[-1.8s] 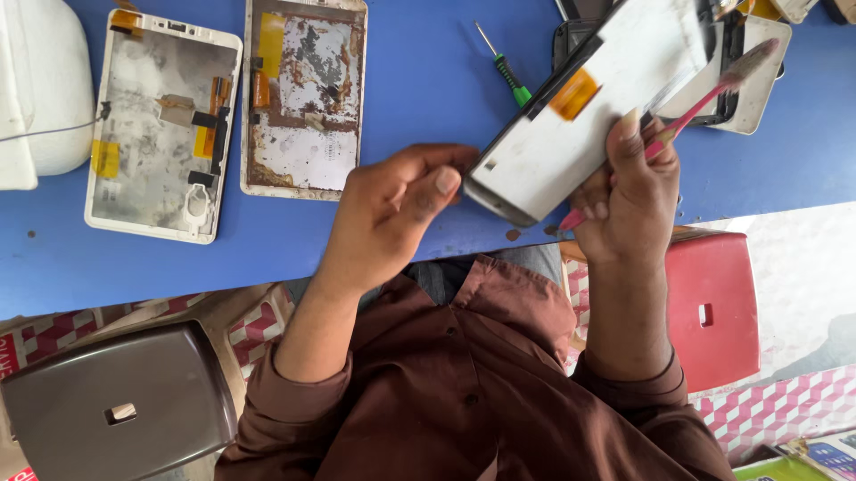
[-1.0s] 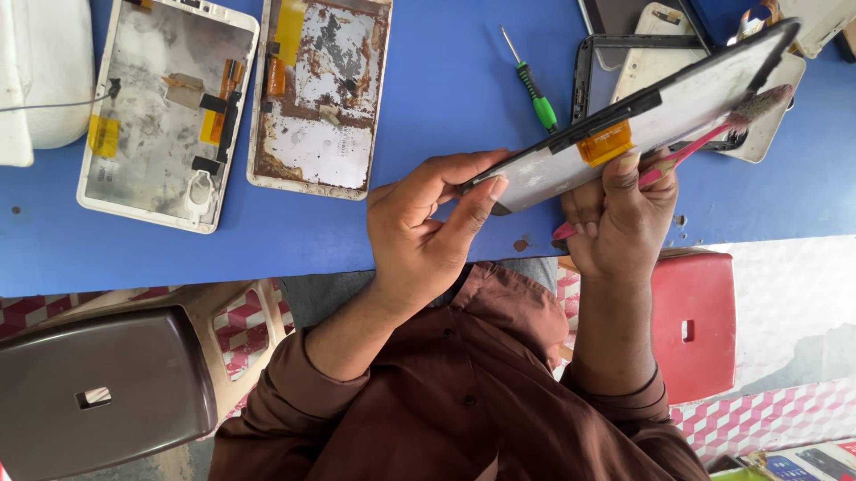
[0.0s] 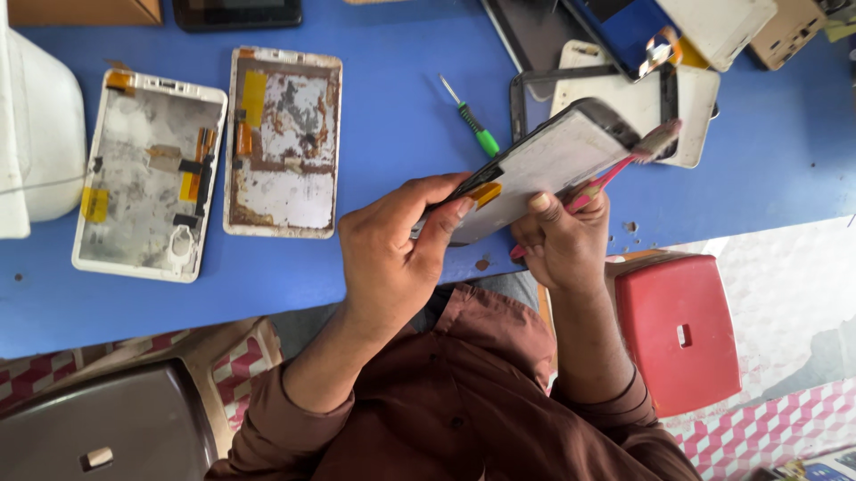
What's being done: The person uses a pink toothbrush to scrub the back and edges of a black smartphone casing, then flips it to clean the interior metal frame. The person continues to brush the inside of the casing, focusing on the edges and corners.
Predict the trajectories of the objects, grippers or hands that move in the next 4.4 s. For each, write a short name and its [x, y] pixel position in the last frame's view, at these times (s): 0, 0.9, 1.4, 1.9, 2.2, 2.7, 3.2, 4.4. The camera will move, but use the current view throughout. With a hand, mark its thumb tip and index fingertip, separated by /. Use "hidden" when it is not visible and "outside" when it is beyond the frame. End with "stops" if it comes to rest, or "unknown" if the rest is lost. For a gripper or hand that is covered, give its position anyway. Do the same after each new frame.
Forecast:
black tablet casing with silver metal interior: [538, 167] [554, 193] [573, 199] [581, 201] [569, 193] [536, 154] [494, 164] [440, 221]
pink toothbrush: [598, 186] [595, 202] [599, 205] [603, 207] [604, 208] [597, 184] [580, 169] [615, 265]
left hand: [465, 194]/[456, 176] [521, 211]/[507, 202] [550, 217]/[545, 178] [554, 225]/[549, 201] [548, 206]/[546, 173] [467, 241]/[451, 194] [421, 215]/[424, 202] [409, 197]/[413, 150]
right hand: [533, 185]/[533, 183] [544, 208]/[533, 186] [544, 210]/[540, 183] [548, 213]/[543, 192] [541, 217]/[535, 201] [568, 173]/[555, 190] [555, 171]/[552, 203] [603, 284]/[587, 255]

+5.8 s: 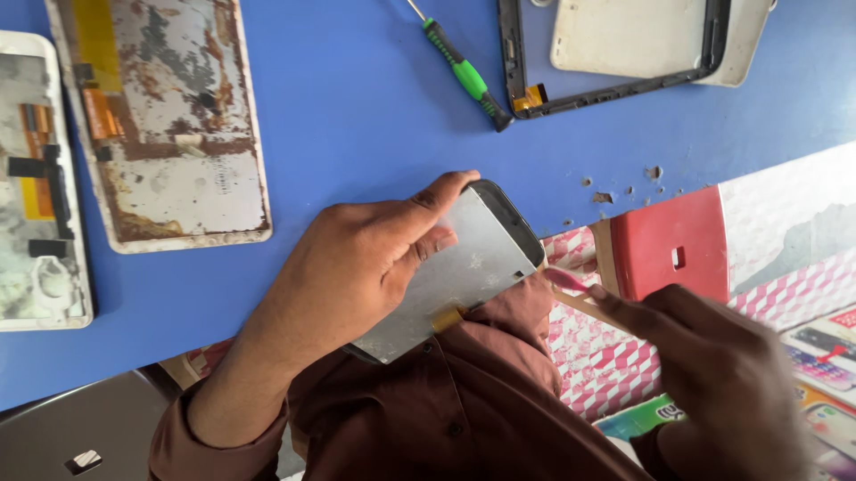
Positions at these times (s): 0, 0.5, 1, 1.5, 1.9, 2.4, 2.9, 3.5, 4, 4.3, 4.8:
black tablet casing with silver metal interior: [448, 274] [465, 274] [461, 279] [478, 271] [468, 276] [471, 275] [470, 269] [472, 277] [479, 277] [474, 279] [481, 256]
pink toothbrush: [609, 298] [572, 252] [579, 264] [701, 264] [552, 229] [585, 247] [553, 225] [709, 186] [570, 222] [555, 223] [666, 271]
left hand: [448, 243]/[469, 171] [472, 240]/[489, 176] [478, 238]/[494, 182] [479, 238]/[490, 174] [476, 234]/[486, 179] [482, 229]/[487, 166] [477, 225]/[483, 164] [466, 238]/[474, 179] [474, 246]/[484, 184] [475, 240]/[482, 179] [462, 217]/[458, 154]
right hand: [656, 343]/[593, 263] [590, 266]/[556, 235] [598, 270]/[556, 236] [701, 311]/[671, 260] [576, 244]/[552, 209] [596, 257]/[563, 205] [565, 244]/[543, 215] [679, 199]/[679, 165] [593, 235]/[561, 205] [571, 233]/[538, 198] [663, 262]/[655, 251]

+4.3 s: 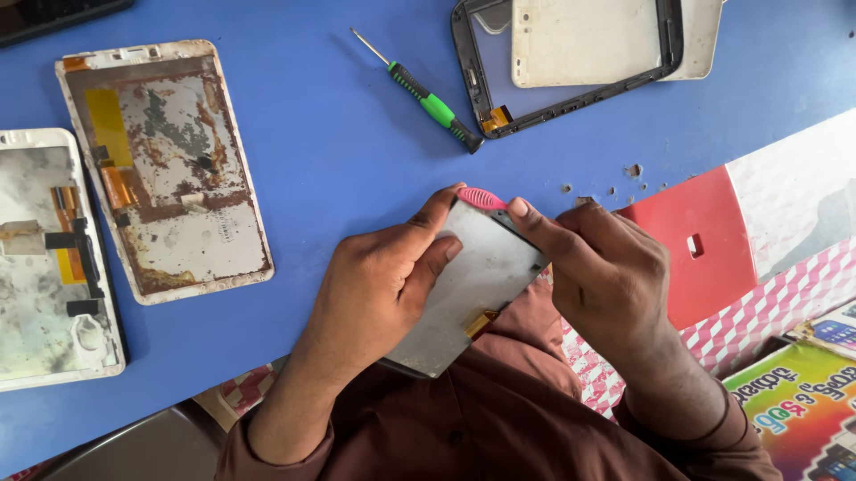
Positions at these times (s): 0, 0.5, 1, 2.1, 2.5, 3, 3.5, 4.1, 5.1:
black tablet casing with silver metal interior: [461, 283] [464, 261] [459, 256] [459, 262] [447, 257] [454, 258] [546, 346] [444, 277] [423, 257]
pink toothbrush: [532, 220] [648, 253] [572, 226] [605, 205] [585, 197] [589, 188] [720, 260] [602, 272] [603, 337]
left hand: [458, 246]/[457, 187] [441, 226]/[430, 168] [447, 226]/[429, 170] [426, 251]/[398, 214] [407, 248]/[381, 211] [418, 261]/[397, 226] [529, 369]/[523, 328] [503, 305]/[520, 302] [498, 307]/[508, 291]
right hand: [551, 228]/[511, 199] [646, 245]/[633, 235] [577, 230]/[555, 216] [517, 227]/[508, 191] [512, 213]/[489, 183] [517, 209]/[502, 198] [695, 308]/[700, 154] [582, 274]/[598, 258] [544, 276]/[555, 260]

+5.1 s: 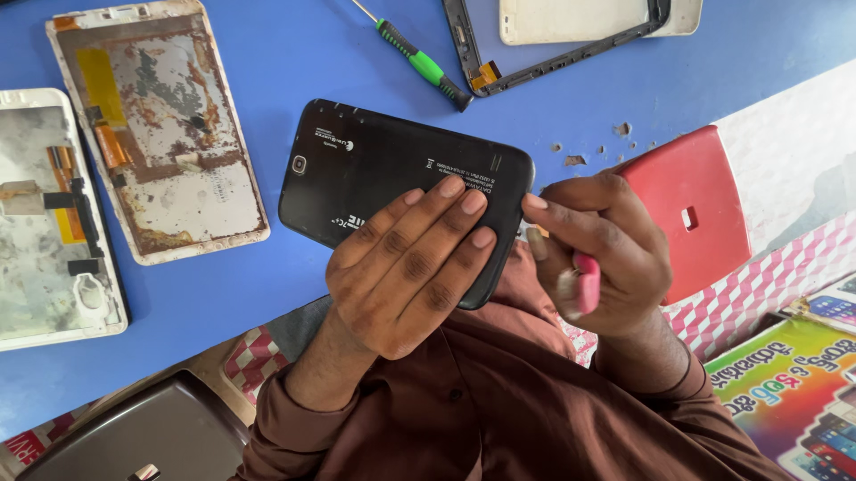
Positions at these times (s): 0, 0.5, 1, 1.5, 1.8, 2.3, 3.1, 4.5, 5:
black tablet casing with silver metal interior: [405, 194] [408, 189] [426, 190] [434, 180] [422, 181] [420, 181] [416, 192] [439, 206] [441, 229]
pink toothbrush: [584, 274] [568, 303] [726, 227] [666, 181] [698, 178] [712, 178] [810, 216] [723, 232] [547, 284]
left hand: [481, 245]/[488, 225] [482, 248]/[486, 230] [491, 243]/[501, 225] [474, 226]/[489, 225] [468, 219]/[486, 218] [469, 220]/[489, 221] [474, 228]/[493, 227] [495, 275]/[488, 264] [475, 289]/[466, 250]
right hand: [528, 219]/[537, 197] [531, 230]/[523, 231] [666, 240]/[645, 216] [665, 157]/[663, 119] [693, 162]/[676, 116] [697, 167]/[676, 126] [762, 222]/[754, 150] [777, 208]/[713, 156] [539, 278]/[543, 280]

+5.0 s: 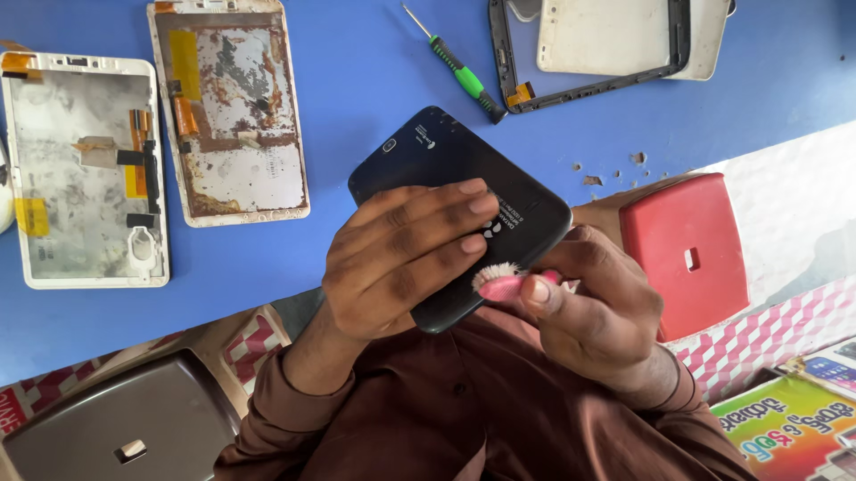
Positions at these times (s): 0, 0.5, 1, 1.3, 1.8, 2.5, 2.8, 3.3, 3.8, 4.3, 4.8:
black tablet casing with silver metal interior: [457, 218] [454, 212] [456, 198] [446, 191] [441, 190] [431, 181] [388, 160] [408, 184] [432, 132] [420, 138] [440, 144]
pink toothbrush: [548, 281] [571, 279] [570, 262] [596, 241] [592, 239] [585, 253] [576, 225] [594, 253] [575, 221] [560, 193] [516, 258]
left hand: [481, 277]/[478, 238] [478, 272]/[474, 253] [486, 255]/[488, 236] [488, 245]/[486, 231] [480, 248]/[476, 228] [493, 243]/[497, 257] [476, 240]/[493, 246] [477, 273]/[488, 275] [374, 231]/[405, 161] [388, 177]/[396, 171] [401, 182]/[408, 182]
right hand: [540, 278]/[545, 272] [560, 258]/[581, 258] [560, 255]/[570, 246] [575, 239]/[575, 230] [556, 259]/[583, 226] [590, 244]/[595, 234] [557, 246]/[570, 226] [547, 250]/[551, 195] [514, 221]/[509, 199] [541, 200]/[528, 175] [494, 259]/[483, 240]

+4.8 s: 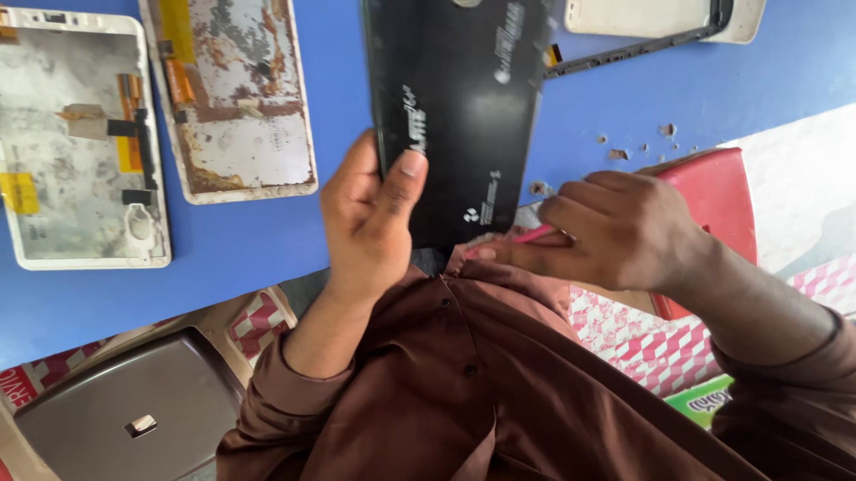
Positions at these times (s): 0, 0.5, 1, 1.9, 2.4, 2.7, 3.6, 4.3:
black tablet casing with silver metal interior: [457, 114] [489, 127] [499, 143] [523, 159] [490, 162] [490, 166] [497, 187] [453, 160]
pink toothbrush: [535, 237] [573, 208] [651, 95] [529, 198] [560, 166] [563, 190] [552, 191] [533, 171]
left hand: [415, 155]/[422, 155] [438, 168]/[444, 170] [454, 189]/[461, 182] [474, 201]/[486, 177] [444, 196]/[454, 172] [444, 202]/[457, 173] [456, 230]/[459, 187] [457, 225]/[427, 142]
right hand: [512, 237]/[501, 217] [522, 227]/[510, 175] [543, 199]/[572, 131] [495, 193]/[549, 185] [587, 145]/[557, 146] [573, 137]/[531, 93] [562, 176]/[557, 155] [531, 180]/[508, 160]

